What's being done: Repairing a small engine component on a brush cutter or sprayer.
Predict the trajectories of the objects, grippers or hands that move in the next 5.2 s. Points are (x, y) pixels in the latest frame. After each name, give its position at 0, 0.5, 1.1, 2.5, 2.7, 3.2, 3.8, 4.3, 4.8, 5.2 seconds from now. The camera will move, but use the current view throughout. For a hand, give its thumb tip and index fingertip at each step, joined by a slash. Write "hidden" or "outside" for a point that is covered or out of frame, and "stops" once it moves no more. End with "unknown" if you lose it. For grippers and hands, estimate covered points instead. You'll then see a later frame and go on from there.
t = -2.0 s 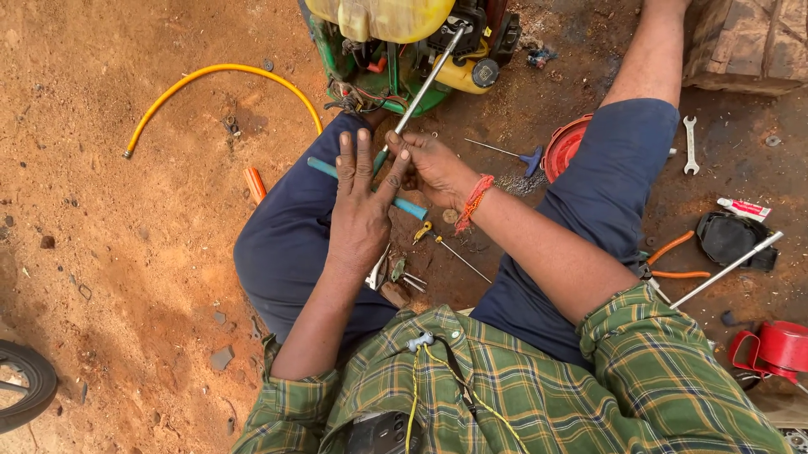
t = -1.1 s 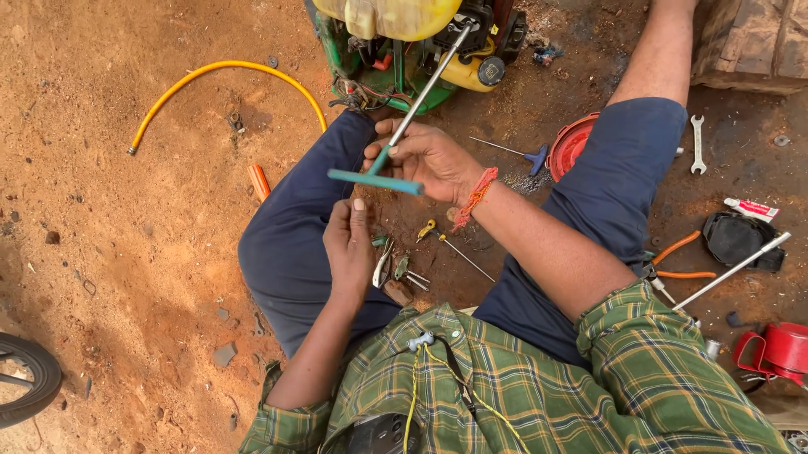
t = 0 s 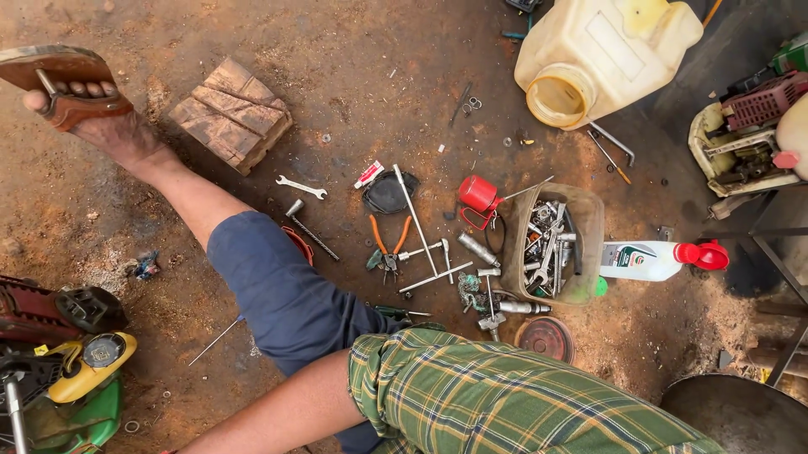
T-handle socket wrench with teal grip: hidden (38, 450) (98, 433) outside (111, 447) outside outside (96, 442) outside outside

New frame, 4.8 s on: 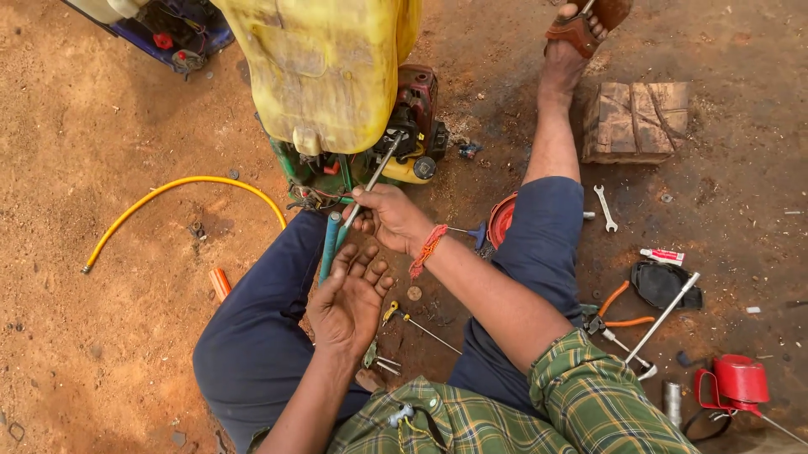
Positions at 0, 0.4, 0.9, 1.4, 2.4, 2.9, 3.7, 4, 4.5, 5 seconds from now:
T-handle socket wrench with teal grip: (360, 204) (365, 215) (382, 219) (383, 220) (380, 222) (380, 224) (381, 221) (390, 229) stops
left hand: (341, 269)/(356, 244) (340, 248)/(327, 244) (375, 243)/(385, 241) (376, 263)/(377, 242) (367, 276)/(363, 240) (365, 277)/(360, 235) (379, 270)/(374, 246) (378, 258)/(393, 249) (379, 265)/(394, 252) (367, 261)/(387, 251)
right hand: (354, 188)/(351, 198) (359, 200)/(359, 203) (378, 179)/(382, 175) (380, 188)/(384, 187) (379, 190)/(382, 191) (382, 190)/(383, 193) (386, 183)/(384, 184) (399, 179)/(394, 181) (392, 183)/(388, 185) (391, 182)/(387, 184)

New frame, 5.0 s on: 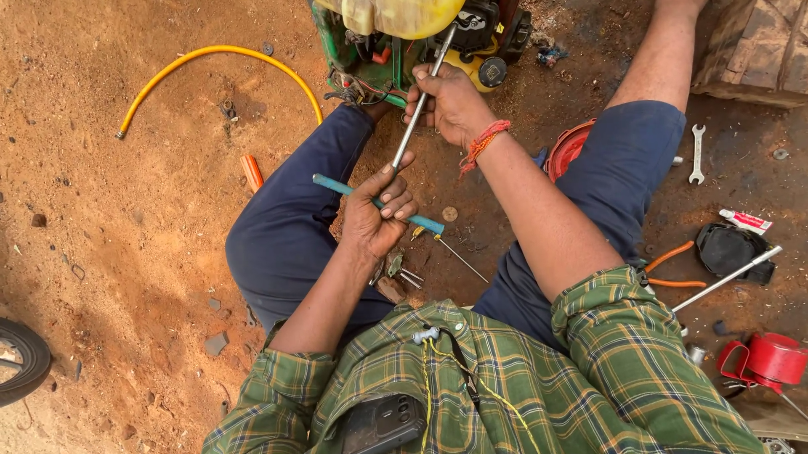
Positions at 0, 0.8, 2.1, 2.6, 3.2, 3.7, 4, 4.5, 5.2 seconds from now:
T-handle socket wrench with teal grip: (409, 134) (422, 115) (443, 106) (428, 109) (446, 122) (466, 119) (462, 132) (461, 134) (514, 228)
left hand: (387, 168)/(410, 159) (423, 173)/(405, 128) (399, 145)/(418, 137) (390, 141)/(415, 136) (435, 167)/(426, 134) (432, 171)/(426, 126) (409, 189)/(419, 132) (406, 184)/(408, 139) (449, 199)/(447, 208)
right hand: (420, 71)/(414, 74) (427, 73)/(428, 71) (435, 71)/(433, 79) (433, 70)/(430, 77) (442, 69)/(436, 70) (444, 80)/(444, 80) (438, 96)/(443, 95) (421, 100)/(422, 103) (711, 247)/(737, 230)

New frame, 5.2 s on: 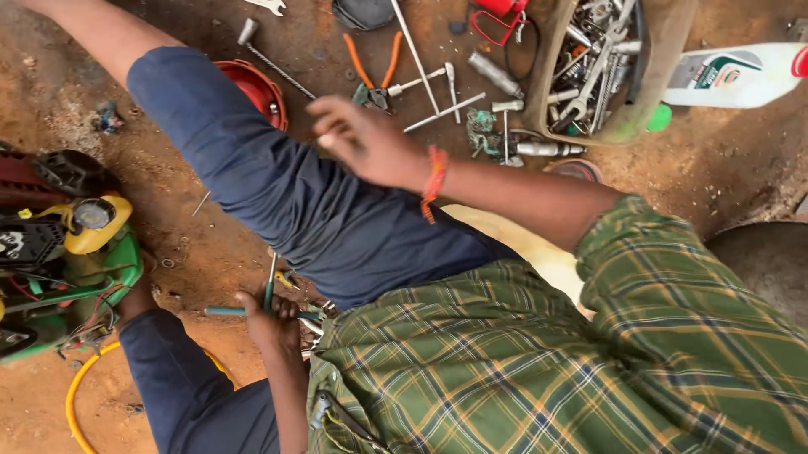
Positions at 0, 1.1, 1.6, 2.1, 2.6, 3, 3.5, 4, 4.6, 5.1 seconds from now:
T-handle socket wrench with teal grip: (269, 288) (345, 258) stops
engine sprayer with yellow tank and green frame: (44, 252) (44, 252) (180, 231) (194, 227) (182, 234) (172, 232) (174, 225) (162, 232) (162, 221) (156, 227)
left hand: (252, 305)/(269, 302) (238, 293)/(233, 295) (196, 293)/(153, 303) (196, 284)/(192, 283) (185, 289)/(179, 292) (181, 288)/(178, 285) (178, 278)/(176, 272) (162, 289)/(163, 283) (164, 282)/(161, 280) (171, 277)/(158, 273)
right hand: (327, 139)/(319, 110) (394, 148)/(378, 107) (343, 172)/(323, 159) (342, 167)/(326, 159) (340, 163)/(324, 155) (293, 190)/(276, 176) (183, 281)/(172, 273) (152, 273)/(155, 264) (174, 259)/(164, 256) (149, 272)/(149, 273)

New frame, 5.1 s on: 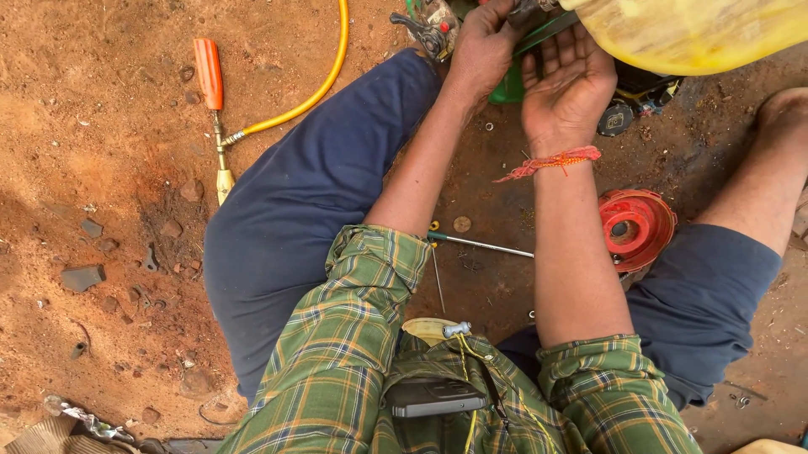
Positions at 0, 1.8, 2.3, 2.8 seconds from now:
engine sprayer with yellow tank and green frame: (619, 35) (627, 56) (632, 59) (632, 61)
left hand: (528, 15)/outside (526, 20)/(519, 25) (527, 28)/(522, 28) (515, 33)/(515, 41)
right hand: (592, 34)/(574, 15) (554, 22)/(550, 20) (558, 27)/(559, 27) (553, 31)/(559, 33)

